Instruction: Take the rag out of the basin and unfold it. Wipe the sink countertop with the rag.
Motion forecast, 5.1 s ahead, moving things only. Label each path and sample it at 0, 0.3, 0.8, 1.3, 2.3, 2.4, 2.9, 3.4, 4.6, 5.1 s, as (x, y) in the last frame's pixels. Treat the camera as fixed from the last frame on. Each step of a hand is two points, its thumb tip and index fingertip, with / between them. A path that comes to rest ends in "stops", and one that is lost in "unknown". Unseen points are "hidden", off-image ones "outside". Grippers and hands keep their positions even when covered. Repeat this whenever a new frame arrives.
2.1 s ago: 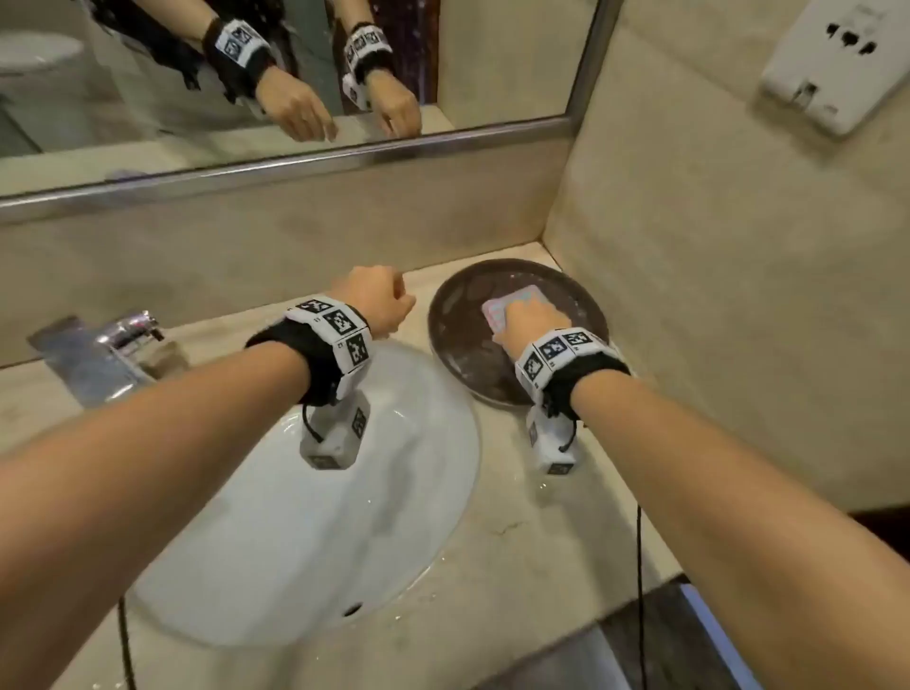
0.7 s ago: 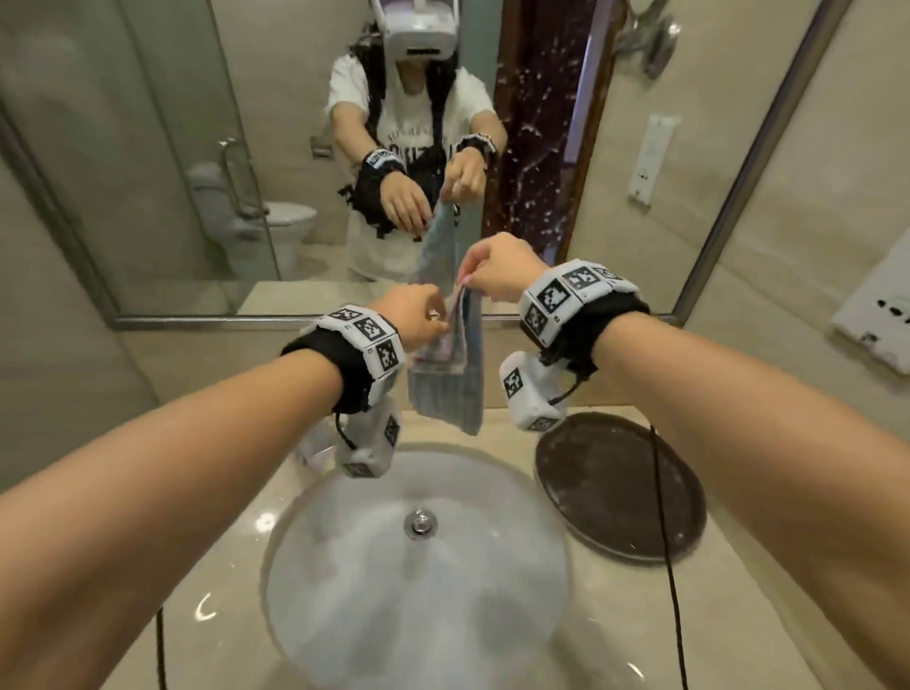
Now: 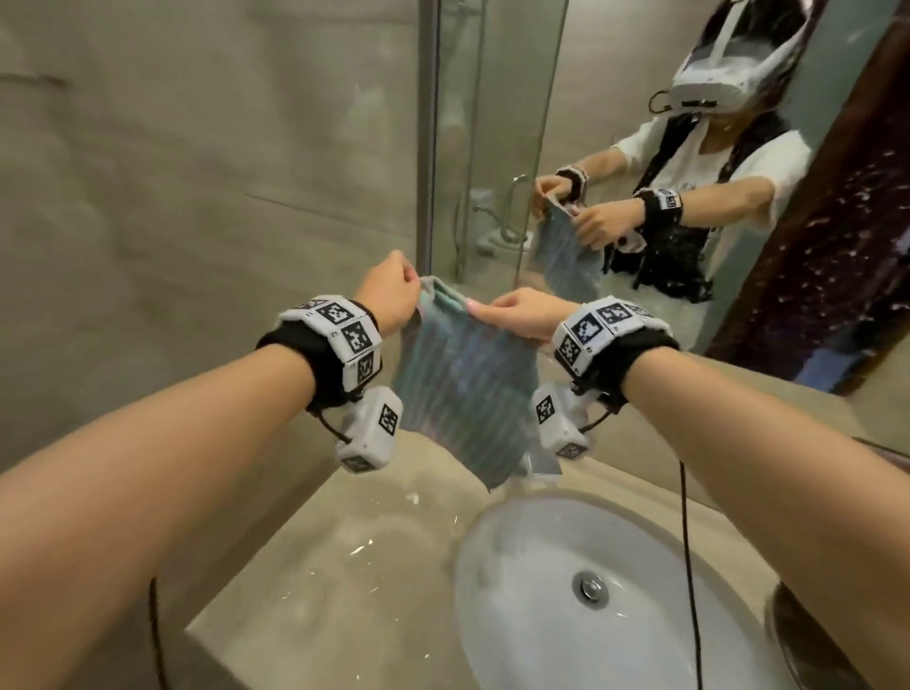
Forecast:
blue and pink striped rag: (466, 384) (388, 408) (393, 404) (408, 484) (452, 428) (453, 426) (447, 433) (422, 460) (341, 572) (303, 595)
left hand: (410, 282)/(419, 285) (325, 328)/(331, 329) (336, 387)/(336, 387) (367, 485)/(372, 471) (432, 433)/(435, 412) (433, 430)/(436, 411) (421, 441)/(429, 413) (385, 482)/(396, 441) (308, 637)/(302, 569) (284, 659)/(261, 593)
right hand: (461, 303)/(487, 338) (431, 384)/(442, 379) (451, 410)/(451, 406) (436, 491)/(436, 463) (458, 440)/(489, 428) (458, 440)/(491, 427) (461, 445)/(490, 425) (439, 480)/(467, 450) (380, 579)/(395, 524) (316, 623)/(345, 551)

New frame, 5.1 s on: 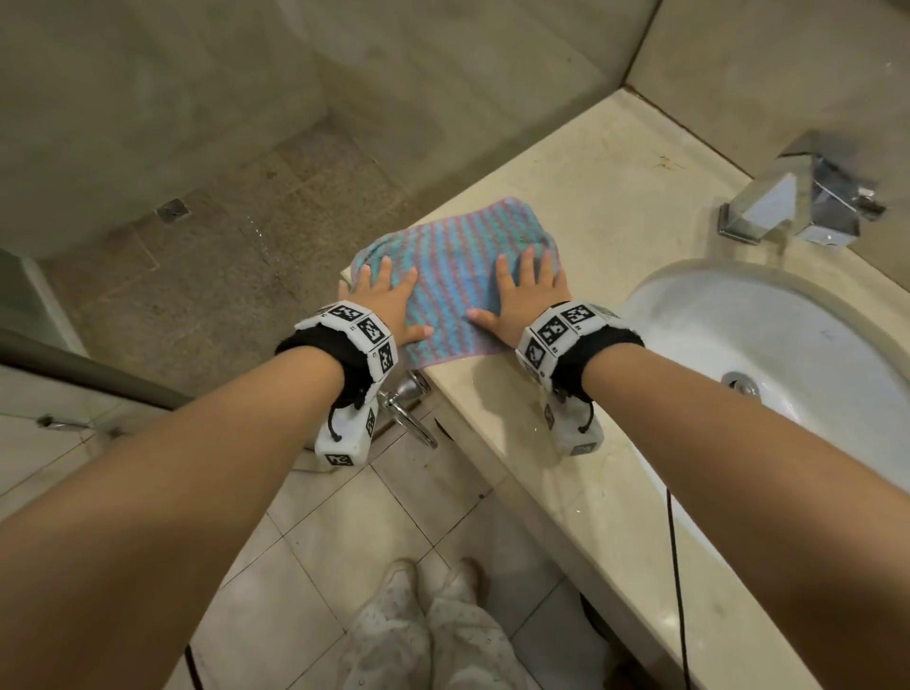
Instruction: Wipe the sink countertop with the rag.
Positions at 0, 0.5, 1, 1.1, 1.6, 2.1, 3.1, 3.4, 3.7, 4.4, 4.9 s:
blue and pink striped rag: (455, 280) (462, 298) (526, 358) (534, 371) (610, 488) (780, 679) outside outside outside outside outside
left hand: (431, 329)/(412, 265) (450, 342)/(415, 289) (501, 437)/(530, 339) (513, 454)/(545, 352) (588, 563)/(636, 461) outside/(791, 649) outside outside outside outside outside
right hand: (466, 309)/(503, 254) (473, 373)/(504, 290) (535, 455)/(557, 349) (545, 470)/(570, 363) (618, 590)/(662, 476) outside/(832, 670) outside outside outside outside outside

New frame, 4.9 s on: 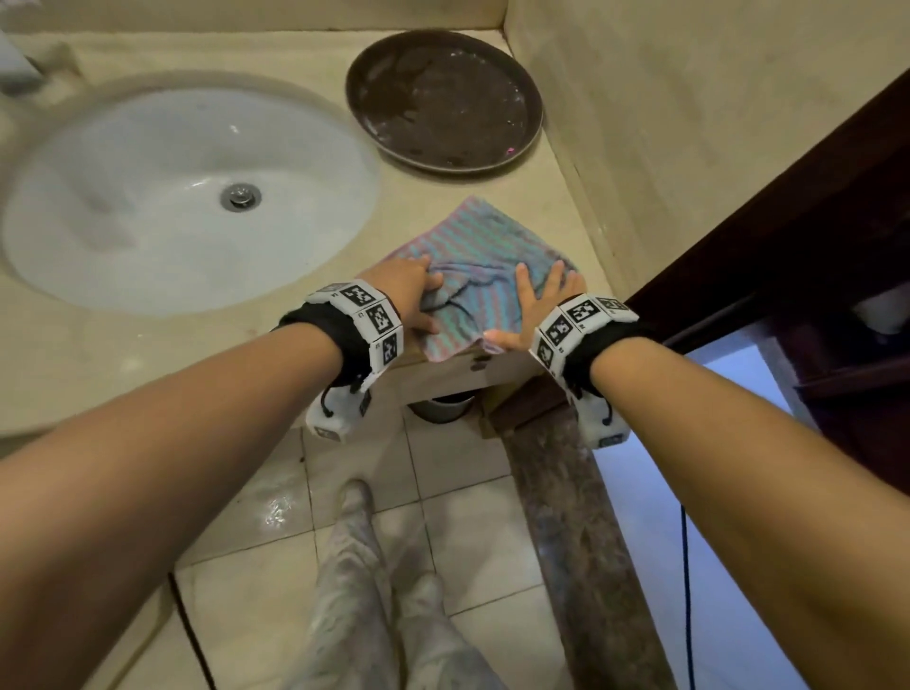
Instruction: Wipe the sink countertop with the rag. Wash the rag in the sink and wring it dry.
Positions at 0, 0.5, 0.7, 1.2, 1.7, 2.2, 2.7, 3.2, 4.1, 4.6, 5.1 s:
blue and pink striped rag: (476, 273) (363, 293) (344, 300) (309, 254) (258, 76) (271, 42) (233, 50) (150, 55) (259, 41) outside outside
left hand: (439, 324)/(436, 276) (325, 355)/(308, 277) (309, 355)/(290, 283) (250, 261)/(264, 241) (208, 54)/(205, 47) (246, 77)/(246, 59) (212, 71)/(218, 49) (163, 89)/(140, 55) (248, 75)/(237, 40) outside outside
right hand: (483, 332)/(523, 265) (384, 350)/(400, 265) (366, 346)/(378, 253) (345, 236)/(357, 225) (313, 59)/(308, 51) (298, 57)/(310, 44) (258, 58)/(259, 46) (208, 63)/(191, 53) (287, 9)/(271, 16) outside outside

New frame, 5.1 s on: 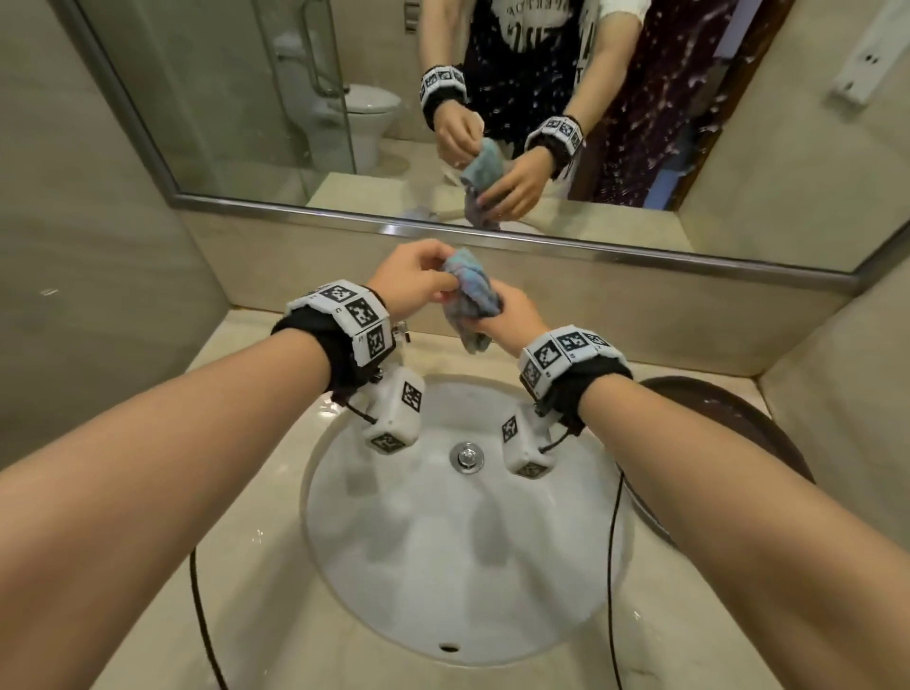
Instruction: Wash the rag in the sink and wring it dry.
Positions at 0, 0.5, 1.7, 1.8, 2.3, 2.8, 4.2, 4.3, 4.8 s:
blue and pink striped rag: (471, 294) (444, 298) (462, 360) (459, 367) (462, 347) (461, 325) (165, 394) (134, 384) (142, 553)
left hand: (454, 287)/(465, 270) (472, 331)/(457, 302) (449, 360)/(443, 367) (445, 360)/(444, 365) (456, 377)/(452, 330) (470, 358)/(457, 305) (67, 348)/(10, 346) (28, 346)/outside (58, 586)/(21, 565)
right hand: (467, 322)/(463, 293) (468, 300)/(439, 274) (464, 362)/(472, 362) (463, 371)/(475, 375) (451, 380)/(464, 352) (479, 306)/(470, 323) (246, 327)/(234, 325) (218, 320)/(203, 314) (218, 548)/(241, 537)

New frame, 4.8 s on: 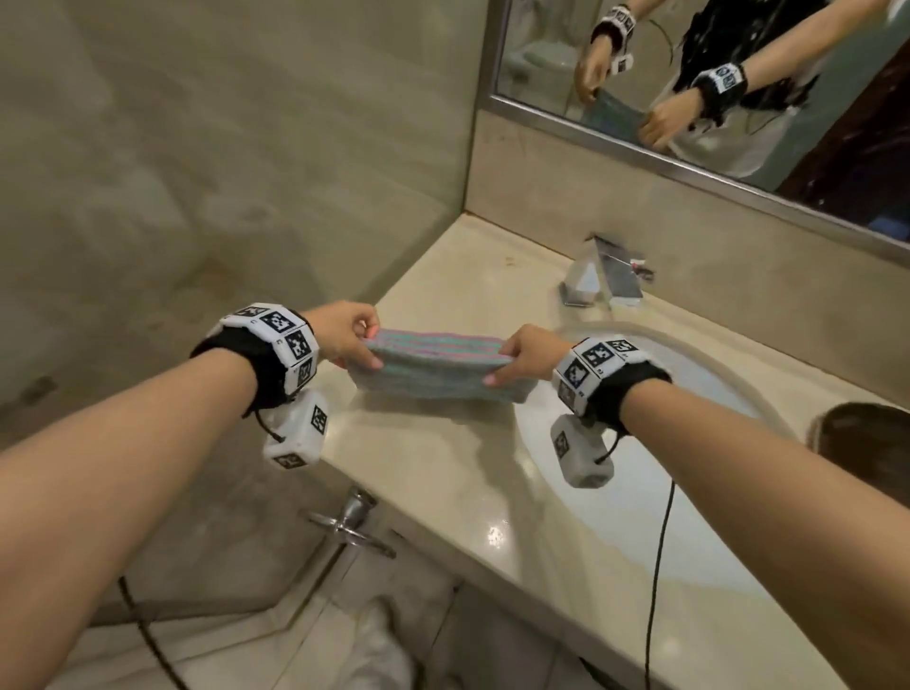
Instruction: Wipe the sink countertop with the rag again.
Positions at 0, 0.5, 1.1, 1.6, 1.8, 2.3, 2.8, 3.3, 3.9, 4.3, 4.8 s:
blue and pink striped rag: (438, 366) (441, 365) (442, 366) (475, 330) (484, 295) (503, 253) (502, 255) (484, 287) (433, 340) (390, 379) (385, 406)
left hand: (375, 366)/(370, 339) (389, 336)/(385, 321) (411, 387)/(412, 356) (443, 344)/(447, 315) (454, 311)/(458, 289) (478, 266)/(481, 248) (477, 264)/(484, 243) (454, 298)/(462, 274) (399, 361)/(401, 327) (358, 407)/(355, 369) (347, 438)/(346, 397)
right hand: (486, 385)/(508, 384) (478, 336)/(495, 346) (466, 403)/(471, 361) (487, 366)/(504, 326) (488, 328)/(510, 297) (503, 280)/(524, 256) (507, 287)/(524, 257) (495, 323)/(509, 287) (448, 379)/(458, 335) (415, 417)/(419, 368) (412, 441)/(416, 396)

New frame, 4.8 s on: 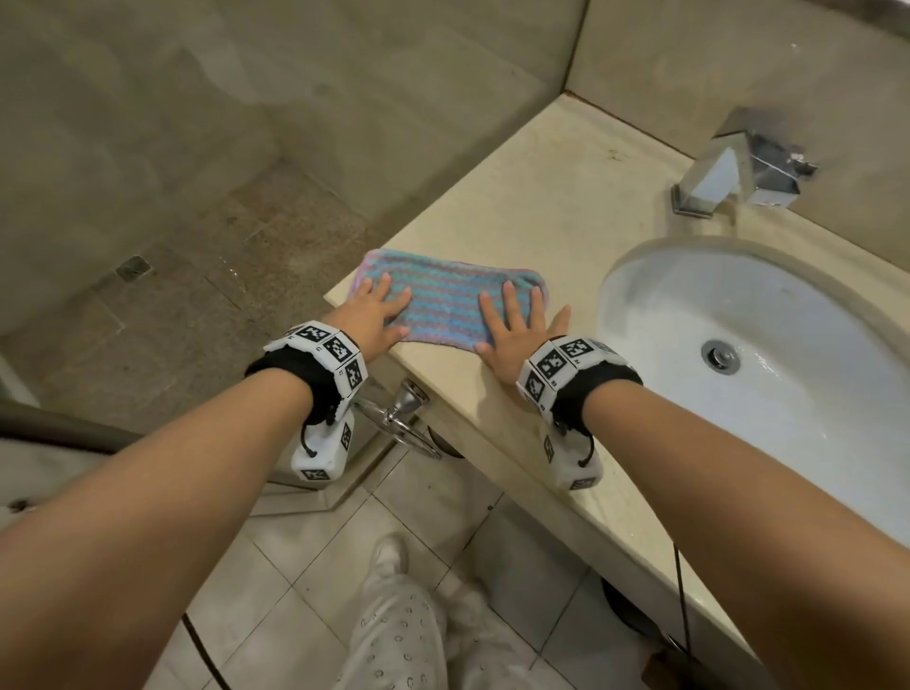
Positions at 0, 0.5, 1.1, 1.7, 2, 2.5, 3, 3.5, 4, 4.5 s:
blue and pink striped rag: (448, 299) (447, 306) (492, 339) (556, 391) (556, 384) (555, 281) (600, 205) (586, 214) (516, 315) (537, 419)
left hand: (405, 326)/(407, 285) (400, 330)/(407, 291) (443, 351)/(457, 311) (507, 399)/(523, 354) (511, 395)/(522, 349) (524, 295)/(532, 256) (560, 212)/(572, 183) (543, 226)/(557, 197) (473, 334)/(473, 294) (491, 432)/(497, 388)
right hand: (474, 341)/(483, 294) (472, 350)/(486, 307) (504, 396)/(527, 354) (573, 459)/(596, 410) (572, 453)/(593, 402) (567, 338)/(587, 300) (606, 248)/(633, 218) (596, 260)/(622, 226) (538, 369)/(553, 320) (557, 485)/(573, 427)

